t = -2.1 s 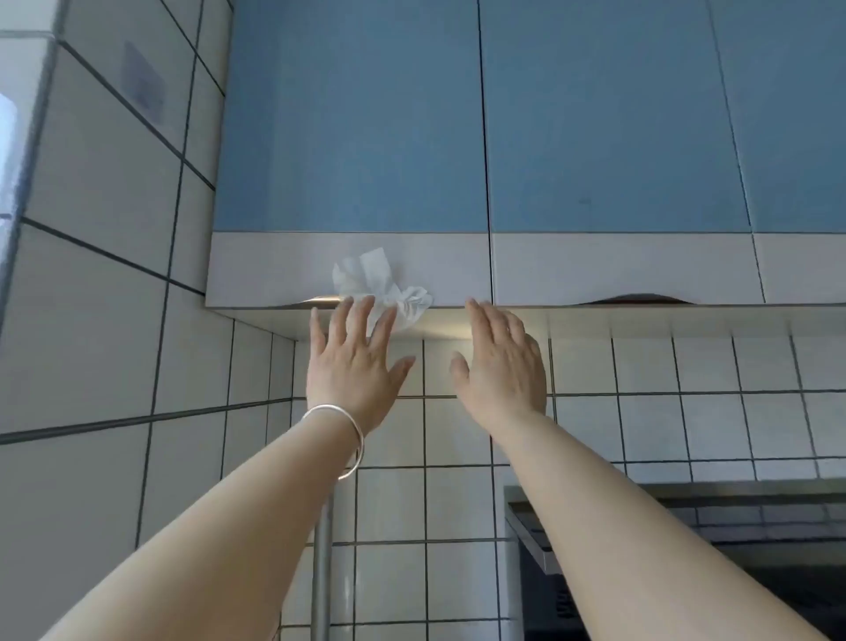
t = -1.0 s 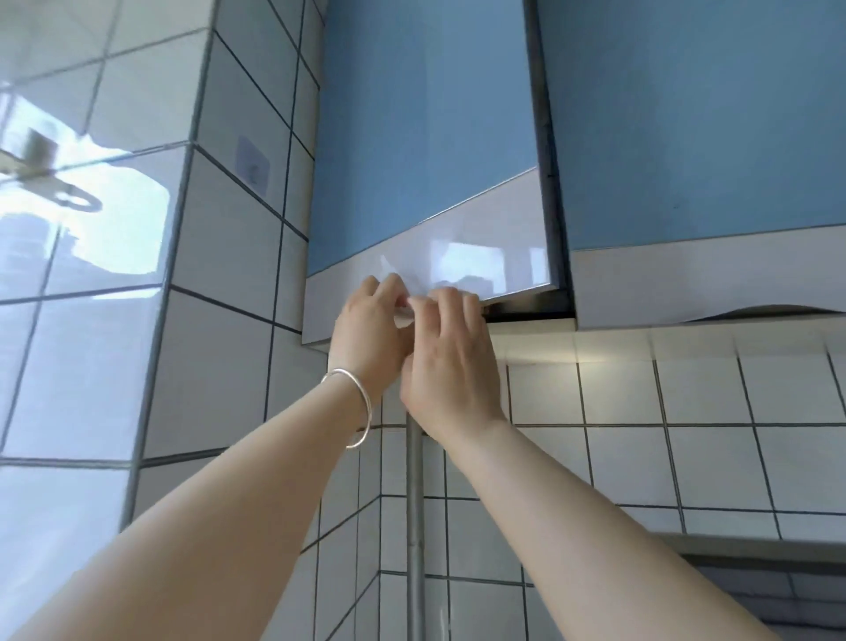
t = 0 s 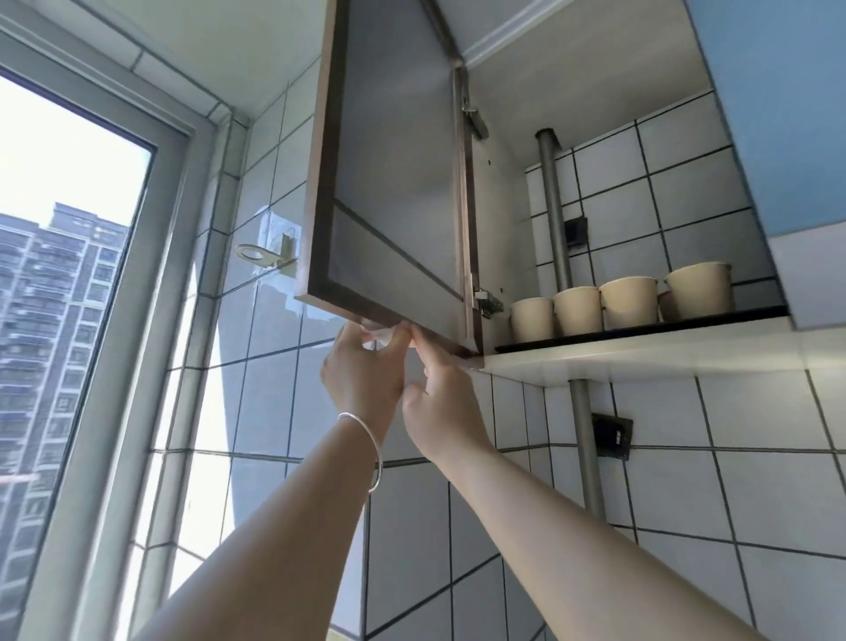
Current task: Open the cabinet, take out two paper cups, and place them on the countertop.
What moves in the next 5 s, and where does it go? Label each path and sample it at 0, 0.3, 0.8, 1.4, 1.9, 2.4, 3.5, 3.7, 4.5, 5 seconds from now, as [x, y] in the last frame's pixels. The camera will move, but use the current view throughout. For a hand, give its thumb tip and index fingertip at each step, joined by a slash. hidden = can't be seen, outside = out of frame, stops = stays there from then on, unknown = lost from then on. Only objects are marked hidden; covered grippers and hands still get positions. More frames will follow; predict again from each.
blue cabinet door: [393, 172] [381, 186] [376, 198] [424, 265] [424, 265] [424, 265] [424, 265] [424, 265] hidden hidden
brown paper cup: [629, 303] [629, 303] [629, 303] [629, 303] [629, 303] [627, 300] [549, 410] [479, 529] hidden hidden
brown paper cup: [699, 291] [699, 291] [699, 291] [699, 291] [699, 291] [686, 290] [615, 407] [547, 516] hidden hidden
left hand: [400, 320]/[392, 330] [385, 320]/[375, 333] [386, 331]/[368, 337] [582, 352]/[561, 338] [618, 290]/[599, 298] [639, 298]/[621, 308] [573, 379]/[521, 381] [502, 493]/[453, 485] unknown
right hand: [418, 386]/[402, 318] [405, 389]/[391, 320] [407, 390]/[388, 329] [607, 383]/[605, 352] [708, 294]/[721, 270] [664, 301]/[693, 283] [576, 381]/[583, 385] [509, 490]/[518, 492] unknown

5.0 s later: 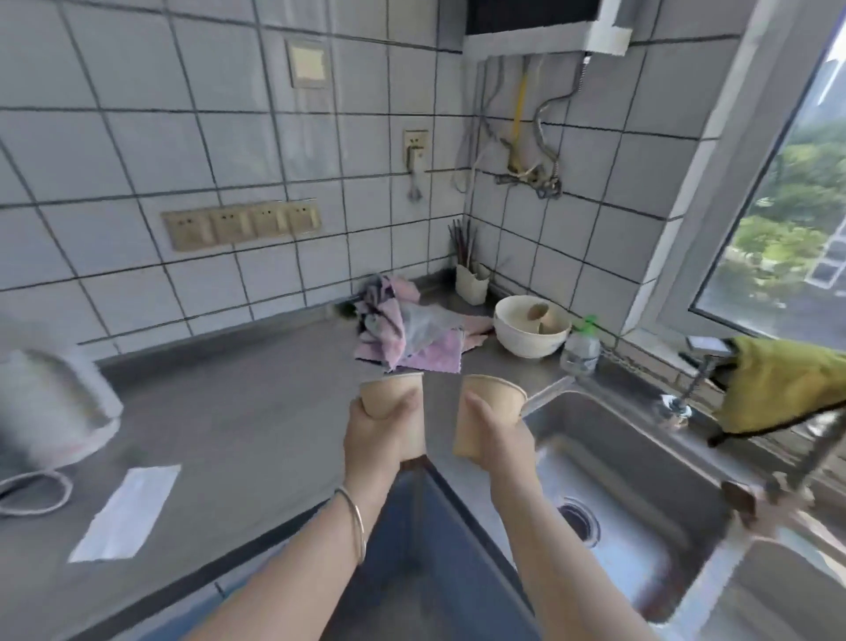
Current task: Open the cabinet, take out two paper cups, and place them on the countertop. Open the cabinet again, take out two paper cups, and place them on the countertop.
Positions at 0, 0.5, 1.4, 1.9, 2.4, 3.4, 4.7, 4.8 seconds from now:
brown paper cup: [395, 415] [219, 375] [155, 339] [158, 346] [163, 352] [154, 340] hidden hidden
brown paper cup: [486, 416] [295, 355] [191, 322] [195, 326] [199, 335] [190, 330] hidden hidden
left hand: [418, 393]/[395, 394] [232, 347]/[215, 368] [180, 337]/[160, 342] [185, 359]/[155, 357] [189, 370]/[148, 364] [269, 357]/[267, 357] unknown
right hand: [465, 392]/[471, 407] [277, 346]/[290, 359] [184, 331]/[198, 331] [193, 351]/[208, 333] [199, 363]/[217, 348] [291, 363]/[301, 368] unknown

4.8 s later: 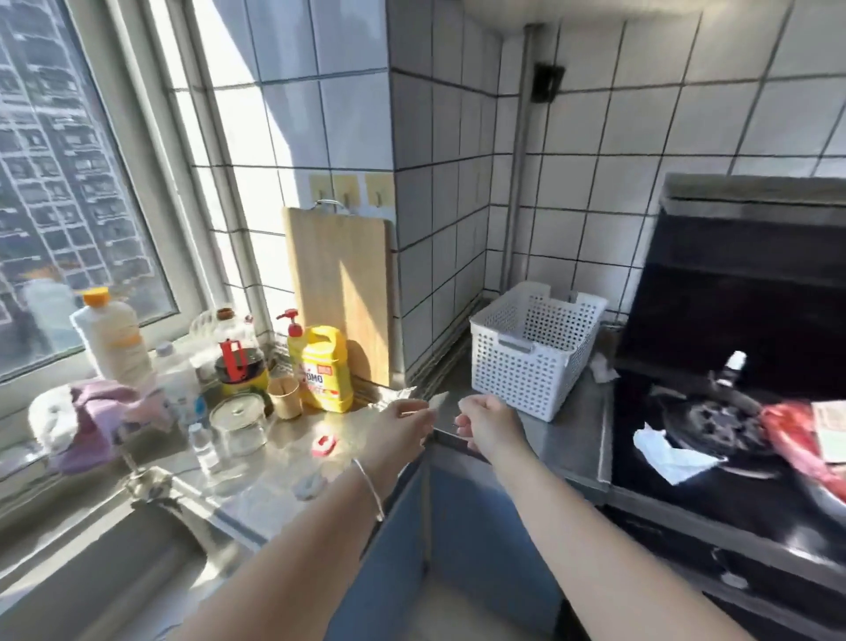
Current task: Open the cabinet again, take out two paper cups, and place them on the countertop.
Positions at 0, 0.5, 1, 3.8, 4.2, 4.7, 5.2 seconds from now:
brown paper cup: hidden outside outside [19, 339] hidden hidden hidden
brown paper cup: hidden outside outside [156, 293] outside hidden hidden
left hand: [436, 408]/[431, 405] [515, 221]/[518, 218] [553, 9]/outside [50, 275]/outside unknown
right hand: [461, 406]/[455, 407] [545, 209]/[539, 211] outside [124, 287]/[128, 289] unknown

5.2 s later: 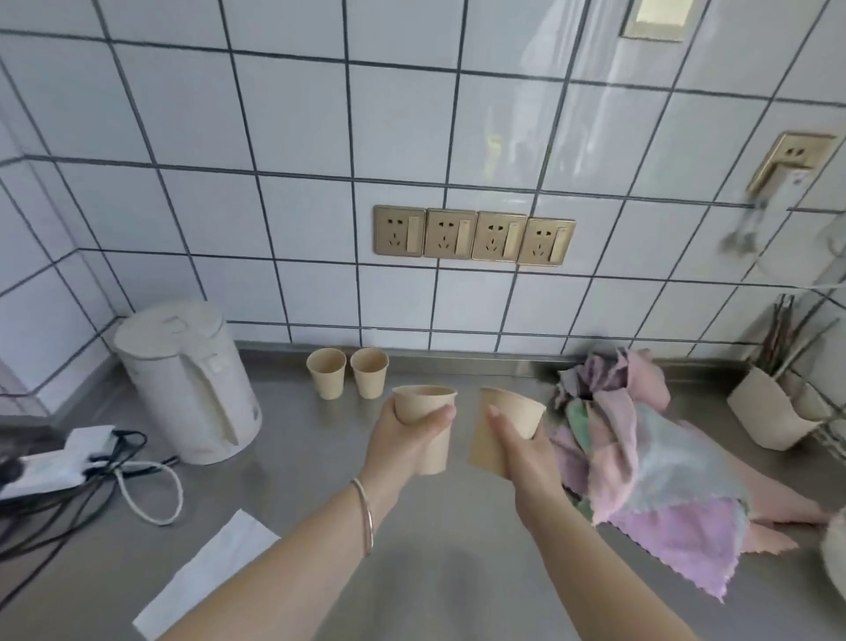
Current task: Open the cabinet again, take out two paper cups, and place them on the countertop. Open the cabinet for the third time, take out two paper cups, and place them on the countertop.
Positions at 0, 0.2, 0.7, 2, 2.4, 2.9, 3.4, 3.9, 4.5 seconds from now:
brown paper cup: [423, 427] [413, 389] [421, 372] stops
brown paper cup: [505, 431] [478, 402] [464, 375] [454, 373] stops
left hand: [460, 411]/[436, 402] [443, 380]/[423, 372] [443, 386]/[419, 362] [441, 396]/[433, 383] [542, 442]/[544, 420] unknown
right hand: [488, 409]/[495, 418] [459, 386]/[471, 385] [448, 384]/[470, 366] [482, 408]/[497, 405] [589, 469]/[608, 471] unknown

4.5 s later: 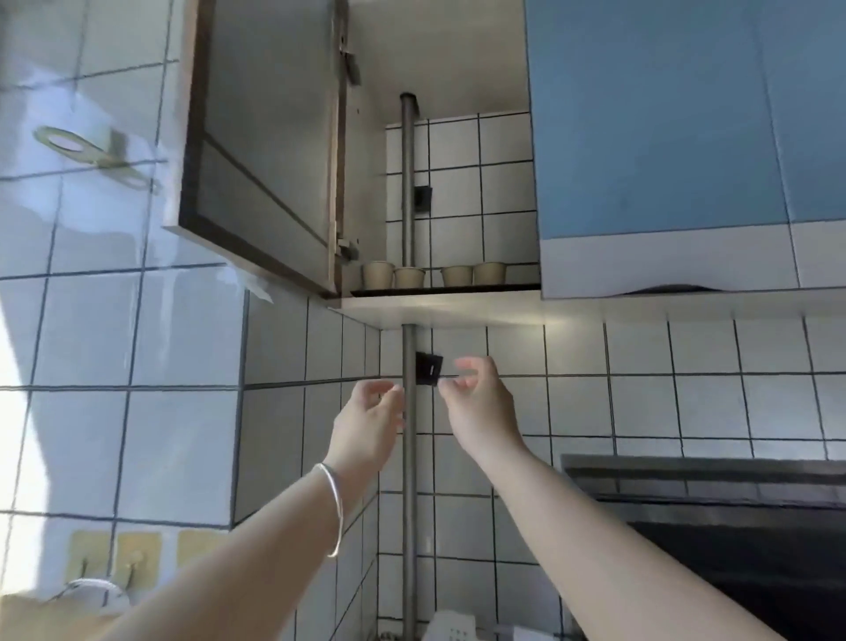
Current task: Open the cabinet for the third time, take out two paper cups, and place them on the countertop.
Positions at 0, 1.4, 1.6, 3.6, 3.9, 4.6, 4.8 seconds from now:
left hand: [396, 384]/[398, 383] [466, 247]/[452, 249] [472, 265]/[454, 267] unknown
right hand: [446, 375]/[454, 357] [473, 263]/[492, 258] [477, 267]/[493, 261] unknown

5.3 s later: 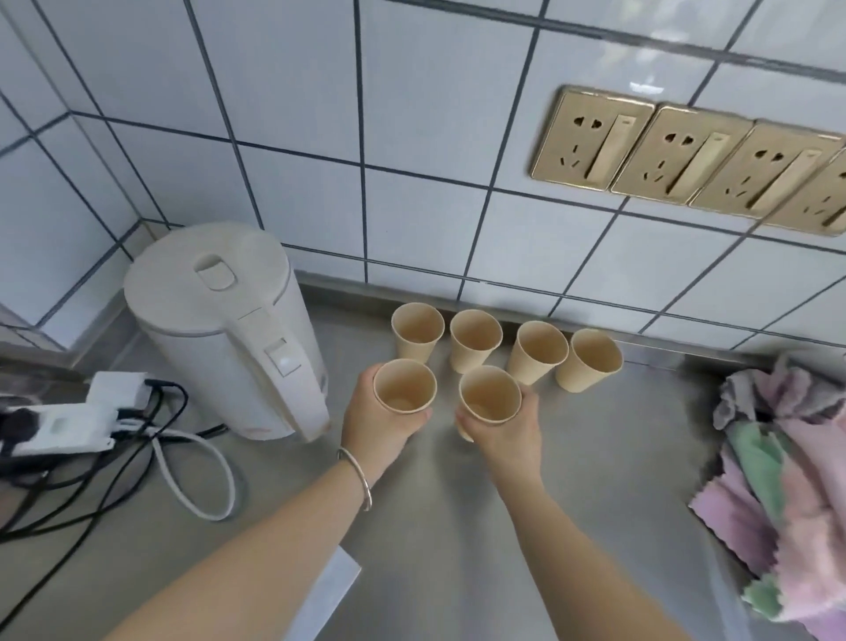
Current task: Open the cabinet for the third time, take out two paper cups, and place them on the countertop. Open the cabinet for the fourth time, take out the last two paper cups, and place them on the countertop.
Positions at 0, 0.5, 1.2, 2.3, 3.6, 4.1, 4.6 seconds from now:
left hand: [434, 410]/[401, 372] [433, 412]/[392, 373] [541, 529]/[548, 516] unknown
right hand: [455, 412]/[496, 386] [452, 408]/[491, 385] [633, 579]/[648, 566] unknown

